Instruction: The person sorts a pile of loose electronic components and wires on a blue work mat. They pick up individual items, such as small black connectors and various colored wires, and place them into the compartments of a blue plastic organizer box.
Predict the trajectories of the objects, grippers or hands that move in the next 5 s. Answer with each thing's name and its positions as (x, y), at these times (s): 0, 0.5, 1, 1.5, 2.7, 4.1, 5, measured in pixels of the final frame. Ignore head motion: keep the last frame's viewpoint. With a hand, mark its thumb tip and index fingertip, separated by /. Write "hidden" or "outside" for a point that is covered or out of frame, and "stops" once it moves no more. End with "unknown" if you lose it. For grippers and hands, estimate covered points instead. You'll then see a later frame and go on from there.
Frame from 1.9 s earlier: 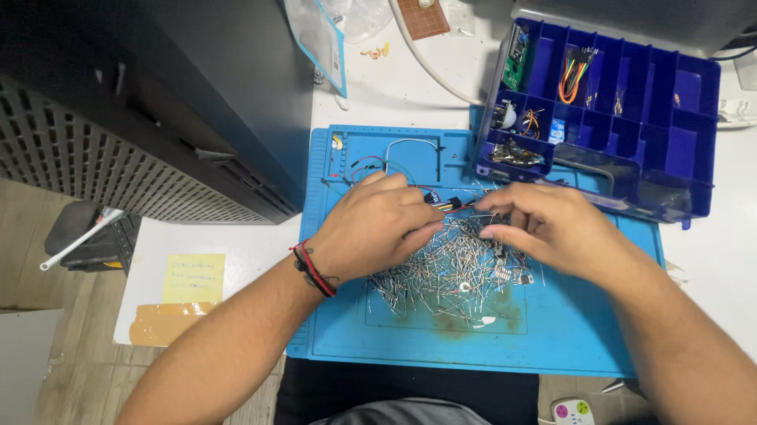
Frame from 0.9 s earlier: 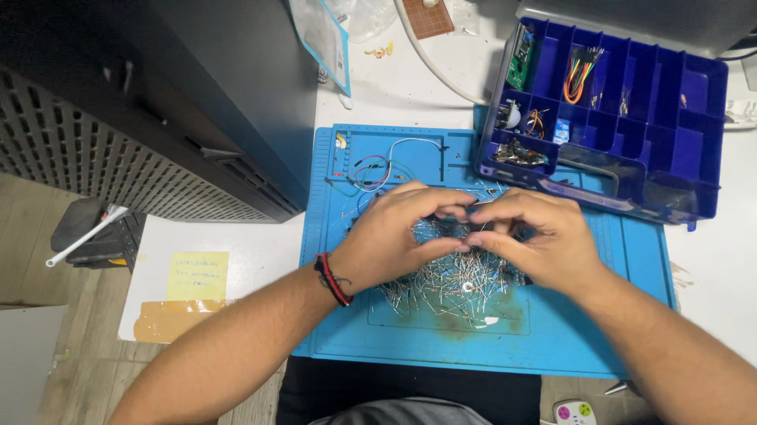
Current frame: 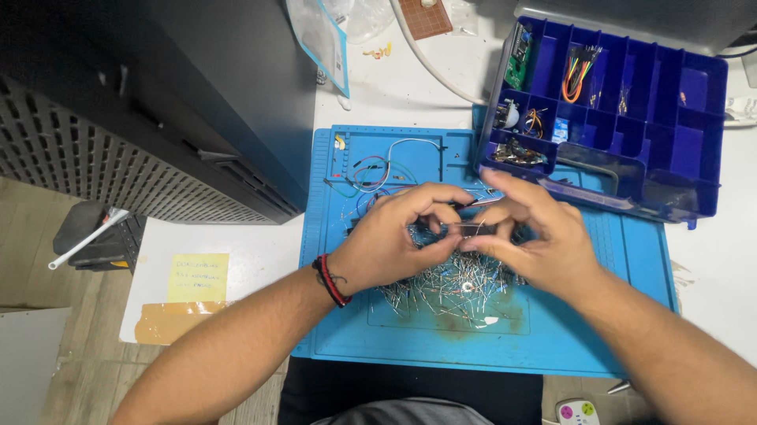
small resistor with thin wire leads: (470, 224) (470, 206) (459, 228) (464, 227) (463, 225) (463, 222) (464, 233)
left hand: (457, 240)/(470, 200) (444, 224)/(459, 209) (452, 230)/(460, 231) (456, 234)/(465, 220) (455, 228)/(460, 223) (450, 222)/(458, 216) (453, 230)/(458, 225)
right hand: (462, 243)/(478, 181) (498, 207)/(499, 190) (463, 233)/(455, 221) (471, 225)/(472, 225) (467, 227)/(465, 223) (473, 220)/(472, 221) (468, 234)/(468, 233)

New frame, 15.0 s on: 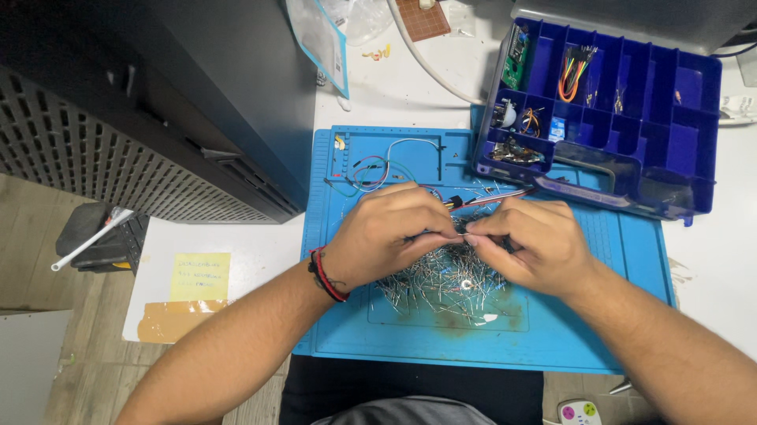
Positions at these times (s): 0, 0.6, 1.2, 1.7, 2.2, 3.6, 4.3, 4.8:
small resistor with thin wire leads: (462, 235) (464, 233) (464, 230) (465, 226) (461, 223) (463, 228) (563, 140) (639, 74)
left hand: (457, 234)/(458, 236) (457, 232)/(464, 233) (456, 229)/(462, 233) (454, 224)/(462, 226) (449, 222)/(456, 218) (455, 233)/(458, 230) (455, 223)/(461, 212) (447, 214)/(453, 205)
right hand: (469, 231)/(467, 230) (466, 230)/(465, 230) (468, 229)/(467, 226) (472, 225)/(471, 222) (470, 221)/(470, 217) (472, 225)/(467, 210) (460, 233)/(471, 178) (613, 103)/(676, 34)

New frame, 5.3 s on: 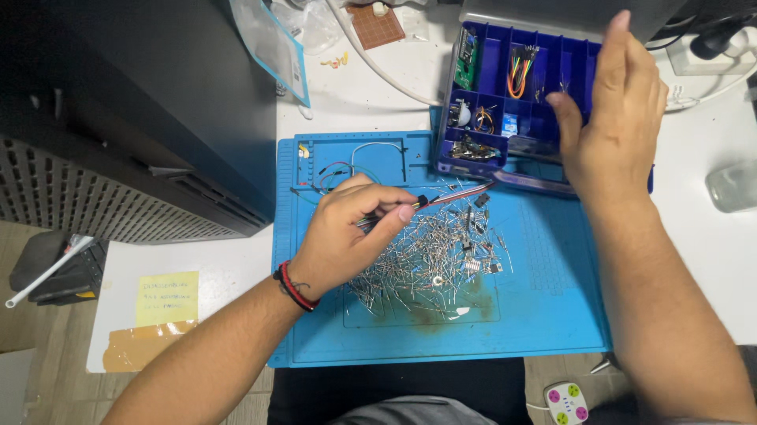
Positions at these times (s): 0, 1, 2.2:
right hand: (556, 88)/(624, 24) (418, 266)/(427, 265) (435, 223)/(432, 223)

